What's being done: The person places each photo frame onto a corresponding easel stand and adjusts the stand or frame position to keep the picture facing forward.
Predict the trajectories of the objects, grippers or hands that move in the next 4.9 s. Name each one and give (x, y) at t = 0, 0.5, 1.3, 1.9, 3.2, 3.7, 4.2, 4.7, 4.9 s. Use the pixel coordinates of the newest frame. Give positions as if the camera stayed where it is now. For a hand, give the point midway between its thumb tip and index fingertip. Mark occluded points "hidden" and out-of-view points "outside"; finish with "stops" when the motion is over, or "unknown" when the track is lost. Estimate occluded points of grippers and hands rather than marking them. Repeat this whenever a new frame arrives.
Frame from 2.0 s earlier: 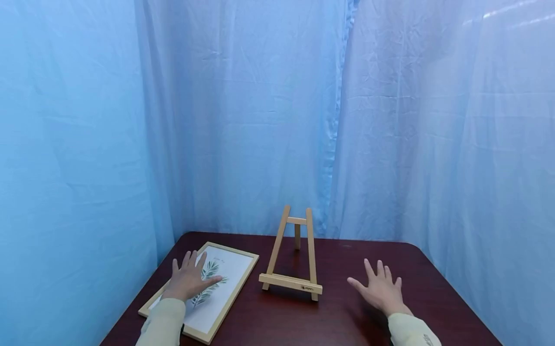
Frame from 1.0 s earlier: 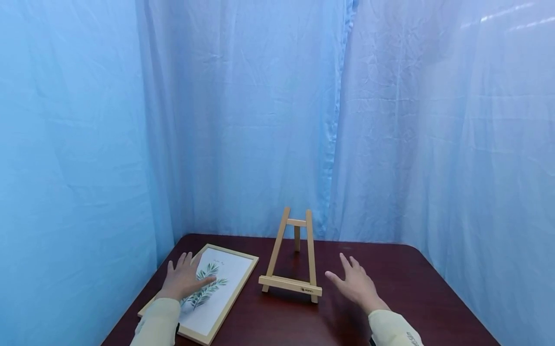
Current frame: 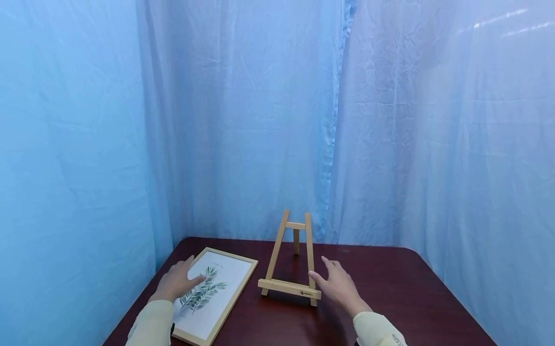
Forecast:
left hand: (204, 266) (199, 266) (191, 270) (181, 275) (174, 283) (173, 286) (171, 290) (169, 297) (167, 300)
right hand: (320, 263) (314, 264) (303, 266) (294, 270) (265, 289) (261, 292) (258, 296) (252, 299) (251, 300)

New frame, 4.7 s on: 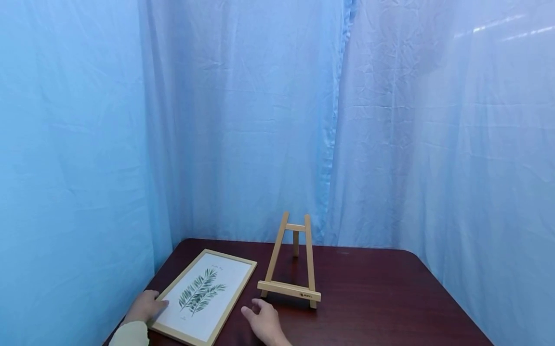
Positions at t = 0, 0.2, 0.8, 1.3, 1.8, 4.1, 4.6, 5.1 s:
wooden photo frame with leaf print: (201, 292) (201, 292) (201, 292) (202, 292) (201, 292) (208, 270) (212, 255) (215, 243)
right hand: (252, 301) (251, 301) (249, 304) (246, 305) (242, 308) (244, 292) (250, 279) (255, 269)

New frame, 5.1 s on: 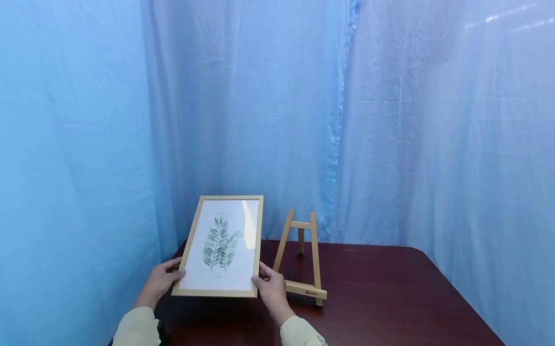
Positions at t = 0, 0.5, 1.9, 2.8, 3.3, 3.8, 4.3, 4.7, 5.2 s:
wooden photo frame with leaf print: (221, 242) (227, 232) (247, 217) (264, 216) (276, 218) (285, 221) (292, 222) stops
left hand: (189, 263) (195, 253) (216, 238) (232, 237) (242, 238) (251, 238) (258, 240) stops
right hand: (261, 268) (268, 259) (290, 248) (307, 249) (318, 251) (327, 252) (334, 255) stops

